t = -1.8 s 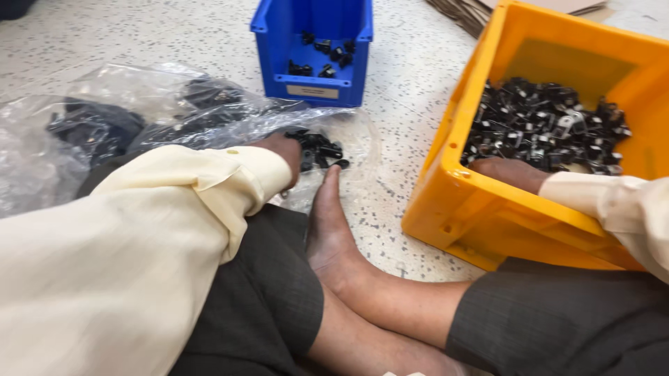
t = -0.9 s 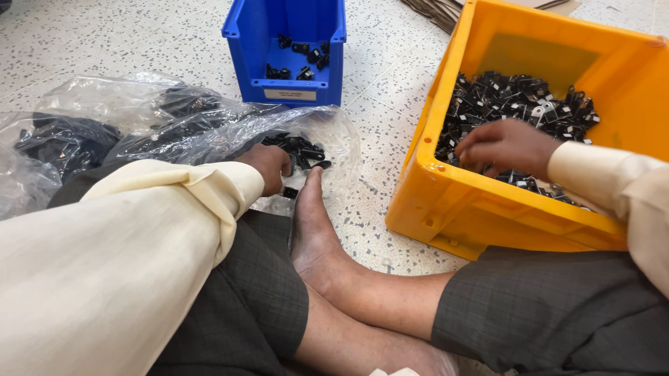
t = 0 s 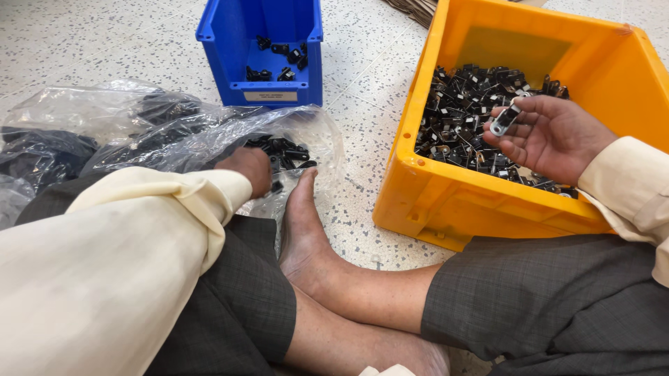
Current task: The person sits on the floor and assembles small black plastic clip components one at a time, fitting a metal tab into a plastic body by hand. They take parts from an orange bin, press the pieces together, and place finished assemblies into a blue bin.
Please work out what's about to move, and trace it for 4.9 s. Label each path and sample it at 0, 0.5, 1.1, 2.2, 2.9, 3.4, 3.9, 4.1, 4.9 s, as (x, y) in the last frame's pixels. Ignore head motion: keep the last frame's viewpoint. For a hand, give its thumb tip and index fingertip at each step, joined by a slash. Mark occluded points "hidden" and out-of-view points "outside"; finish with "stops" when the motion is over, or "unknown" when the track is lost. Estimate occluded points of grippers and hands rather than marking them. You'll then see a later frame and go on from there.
black clip with metal tab: (505, 119) (491, 124) (434, 222) hidden hidden hidden hidden hidden hidden
black clip with metal tab: hidden (361, 140) (402, 199) (409, 214) (376, 237) (427, 223) (411, 235) (408, 239) (413, 248)
black plastic clip body: hidden hidden hidden hidden (283, 173) (389, 210) (396, 251) (391, 249) (397, 258)
left hand: (264, 184)/(262, 179) (347, 153)/(351, 152) (387, 206)/(390, 197) (300, 189)/(295, 197) (290, 165)/(285, 161) (383, 206)/(380, 195) (390, 238)/(380, 223) (389, 246)/(386, 238) (390, 238)/(385, 236)
right hand: (517, 98)/(502, 111) (510, 87)/(485, 112) (447, 197)/(428, 196) (424, 204)/(410, 210) (389, 233)/(382, 225) (435, 223)/(433, 214) (431, 235)/(420, 229) (426, 236)/(415, 229) (414, 256)/(422, 240)

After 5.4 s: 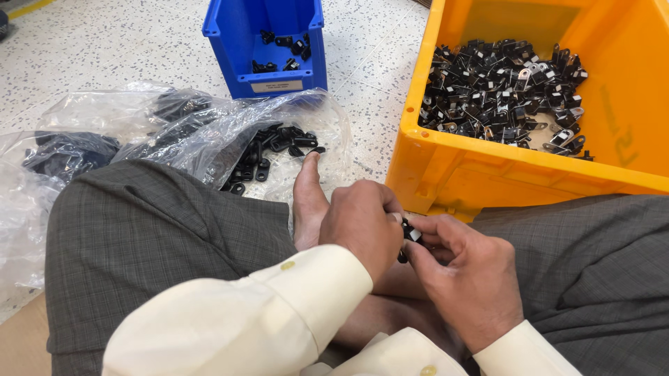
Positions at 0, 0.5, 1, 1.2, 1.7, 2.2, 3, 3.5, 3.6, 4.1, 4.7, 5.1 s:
black clip with metal tab: (413, 234) (412, 220) (411, 221) (404, 222) (399, 224) (392, 231) (394, 220) (380, 213) (386, 217) (400, 219) stops
black plastic clip body: (405, 240) (403, 219) (397, 224) (394, 225) (396, 227) (385, 229) (389, 221) (373, 214) (379, 220) (397, 220) (400, 217) (400, 223)
left hand: (394, 217)/(396, 219) (400, 228)/(406, 214) (394, 250)/(397, 223) (395, 249)/(384, 221) (399, 238)/(388, 222) (381, 244)/(375, 235) (389, 239)/(383, 229) (385, 232)/(378, 227) (391, 234)/(381, 231) (383, 208)/(385, 213) (382, 211)/(383, 217) (390, 218)/(389, 225)
right hand: (410, 245)/(413, 220) (419, 227)/(415, 221) (421, 225)/(417, 222) (408, 224)/(411, 220) (416, 217)/(404, 229) (407, 228)/(403, 237) (404, 238)/(402, 240) (400, 241)/(397, 236) (408, 239)/(403, 241) (424, 222)/(414, 235) (418, 227)/(409, 228) (421, 224)/(410, 229)

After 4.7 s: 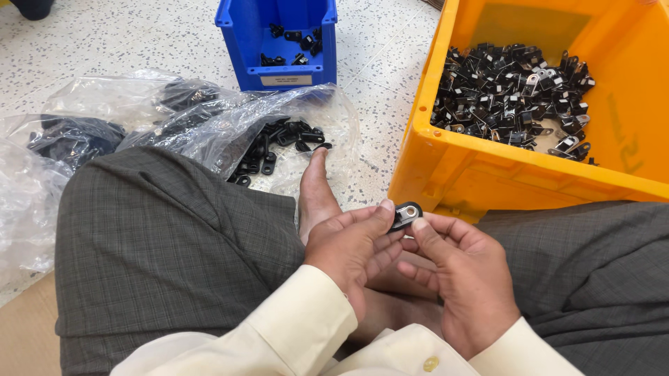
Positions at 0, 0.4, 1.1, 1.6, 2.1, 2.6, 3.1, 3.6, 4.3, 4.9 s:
black clip with metal tab: (405, 215) (405, 219) (396, 224) (406, 224) (381, 207) hidden hidden hidden hidden hidden
black plastic clip body: (405, 216) (404, 222) (395, 228) (399, 224) (375, 207) hidden hidden hidden hidden hidden
black plastic clip body: hidden hidden hidden hidden hidden hidden hidden (288, 167) (395, 171) (398, 205)
left hand: (388, 209)/(388, 215) (395, 217)/(393, 224) (384, 218)/(383, 230) (403, 238)/(388, 203) (353, 218)/(354, 196) (275, 166)/(270, 172) (279, 151)/(279, 149) (296, 161)/(283, 161) (386, 154)/(386, 159) (397, 185)/(396, 192)
right hand: (423, 226)/(413, 227) (425, 224)/(414, 229) (427, 228)/(414, 238) (428, 221)/(416, 218) (411, 208)/(401, 216) (401, 223)/(395, 221) (450, 136)/(456, 129) (393, 122)/(388, 116) (465, 133)/(461, 138) (454, 158)/(441, 149)

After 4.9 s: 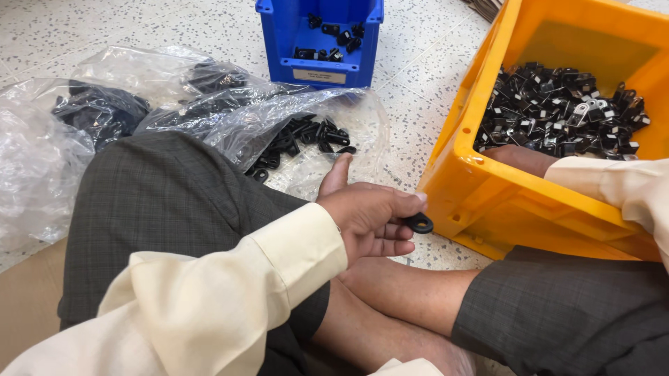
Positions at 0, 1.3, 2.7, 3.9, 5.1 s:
black plastic clip body: (417, 222) (436, 252) (443, 285) hidden (431, 253)
black clip with metal tab: hidden (549, 290) (460, 279) (459, 273) (444, 254)
left hand: (419, 201)/(416, 209) (431, 235)/(433, 232) (432, 269)/(429, 271) (443, 277)/(440, 264) (433, 270)/(425, 242)
right hand: (480, 179)/(467, 167) (542, 304)/(559, 278) (454, 284)/(468, 272) (460, 283)/(463, 272) (456, 261)/(458, 253)

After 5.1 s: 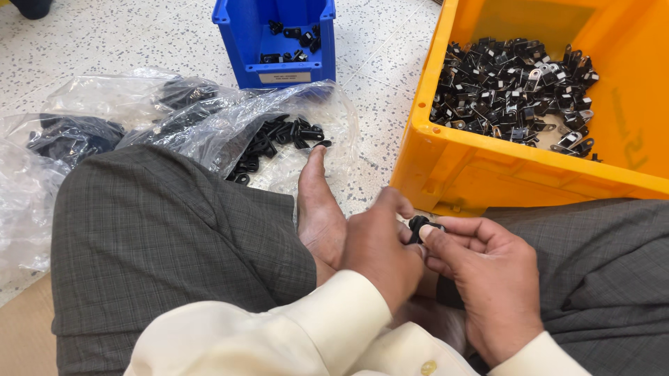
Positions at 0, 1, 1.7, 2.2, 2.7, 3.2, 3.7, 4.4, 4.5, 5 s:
black plastic clip body: (414, 229) (419, 226) (422, 226) (398, 212) (399, 212) (402, 223) (405, 214) (403, 220) (395, 220) (413, 224)
black clip with metal tab: (426, 228) (428, 226) (427, 223) (401, 209) (398, 209) (413, 225) (412, 218) (409, 220) (400, 220) (414, 222)
left hand: (417, 244)/(407, 218) (420, 242)/(413, 207) (426, 241)/(420, 207) (409, 227)/(400, 195) (407, 224)/(385, 196) (420, 229)/(399, 216) (416, 221)/(402, 205) (410, 228)/(396, 212) (403, 228)/(391, 218) (398, 221)/(404, 227)
right hand: (438, 232)/(440, 225) (445, 225)/(439, 234) (446, 232)/(429, 240) (427, 247)/(427, 235) (425, 235)/(427, 227) (442, 231)/(434, 236) (433, 224)/(429, 227) (426, 237)/(416, 235) (431, 236)/(424, 234) (438, 218)/(431, 223)

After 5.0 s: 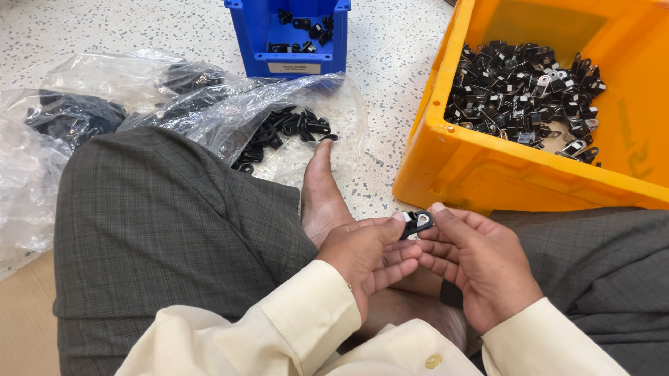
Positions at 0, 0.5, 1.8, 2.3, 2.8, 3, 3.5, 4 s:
black plastic clip body: hidden hidden (408, 159) (415, 195) (437, 218) (438, 224) (432, 237) (425, 249)
black clip with metal tab: hidden hidden (549, 107) (447, 229) (458, 216) (456, 218) (446, 223) (435, 231)
left hand: (401, 219)/(406, 226) (272, 163)/(269, 159) (395, 151)/(393, 148) (403, 193)/(403, 182) (434, 220)/(430, 208) (434, 226)/(425, 211) (436, 243)/(429, 221) (418, 241)/(412, 235)
right hand: (440, 218)/(433, 222) (394, 10)/(395, 16) (570, 111)/(557, 99) (475, 232)/(471, 214) (456, 221)/(457, 201) (454, 226)/(455, 205) (448, 233)/(452, 209) (436, 240)/(439, 219)

